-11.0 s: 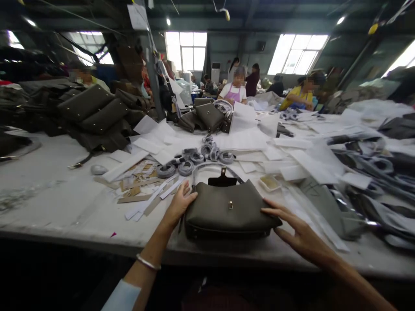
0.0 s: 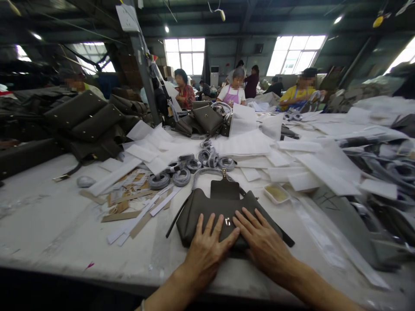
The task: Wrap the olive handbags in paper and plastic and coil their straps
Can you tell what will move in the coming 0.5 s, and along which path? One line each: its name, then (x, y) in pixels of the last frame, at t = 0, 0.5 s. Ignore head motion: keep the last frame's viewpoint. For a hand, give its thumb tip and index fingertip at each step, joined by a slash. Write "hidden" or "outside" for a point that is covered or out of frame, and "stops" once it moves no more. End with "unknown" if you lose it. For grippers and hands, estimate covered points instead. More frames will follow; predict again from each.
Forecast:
left hand: (220, 246)/(236, 231) (223, 265)/(228, 235)

